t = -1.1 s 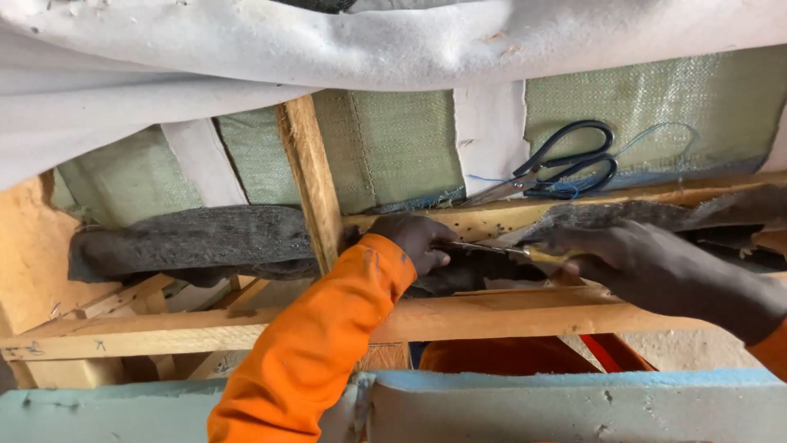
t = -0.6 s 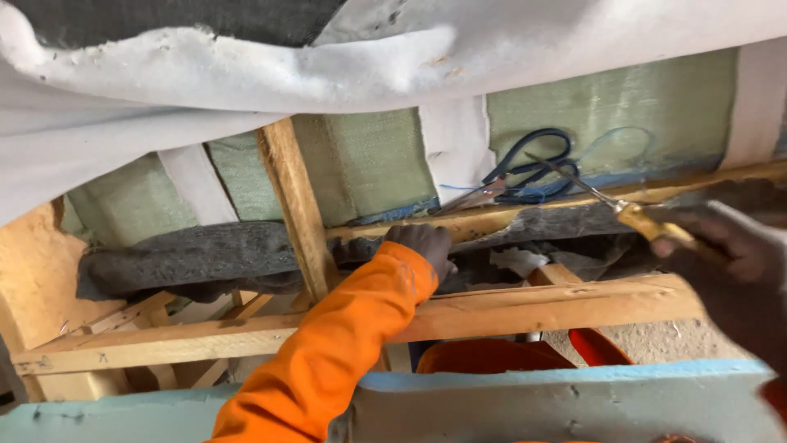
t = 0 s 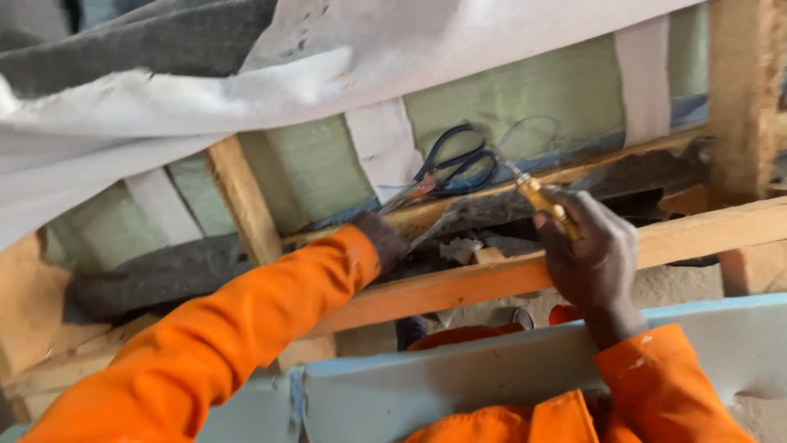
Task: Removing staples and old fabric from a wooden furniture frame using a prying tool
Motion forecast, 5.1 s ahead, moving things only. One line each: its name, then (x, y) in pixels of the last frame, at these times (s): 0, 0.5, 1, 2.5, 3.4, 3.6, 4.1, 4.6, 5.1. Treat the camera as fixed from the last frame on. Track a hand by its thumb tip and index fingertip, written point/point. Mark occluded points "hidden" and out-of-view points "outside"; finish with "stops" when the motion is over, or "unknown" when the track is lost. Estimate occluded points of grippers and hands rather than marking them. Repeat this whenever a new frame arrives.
yellow-handled staple remover: (521, 180) (518, 188) (526, 185) (557, 190) (561, 206) (558, 201) (546, 193) (501, 149) (494, 162)
dark grey old fabric strip: (457, 215) (484, 215) (480, 215) (502, 218) (501, 223) (501, 224) (502, 221) stops
left hand: (423, 255)/(420, 240) (440, 233)/(429, 236) (441, 241)/(430, 238) (470, 221)/(472, 212) (470, 210)/(470, 206) (473, 212)/(472, 208) (475, 212)/(472, 210) (471, 205)/(468, 203) (475, 212)/(469, 209)
right hand: (542, 214)/(546, 198) (533, 213)/(538, 199) (539, 213)/(544, 196) (593, 172)/(590, 182) (588, 191)/(608, 201) (586, 186)/(615, 198) (571, 173)/(602, 190) (507, 117)/(513, 124) (512, 118)/(525, 133)

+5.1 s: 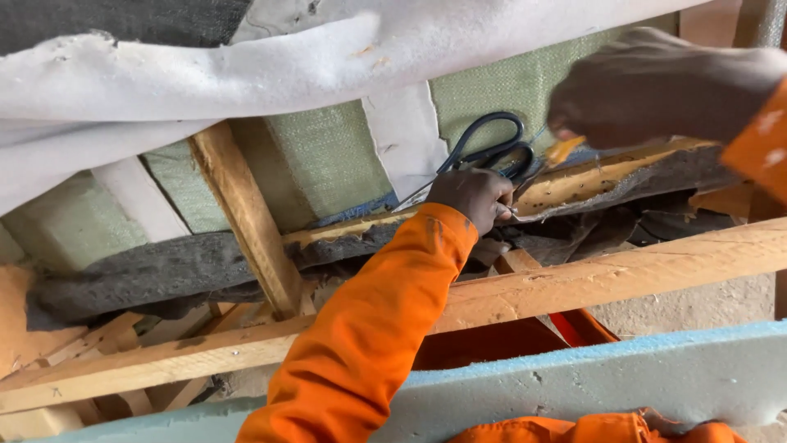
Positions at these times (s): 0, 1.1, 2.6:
yellow-handled staple remover: (546, 162) (569, 191) (578, 192)
dark grey old fabric strip: (541, 218) (533, 222) (518, 220)
left hand: (506, 211)/(501, 209) (473, 217)/(469, 221) (448, 243)/(448, 221)
right hand: (574, 111)/(589, 130) (577, 171)/(598, 179) (631, 167)/(629, 173)

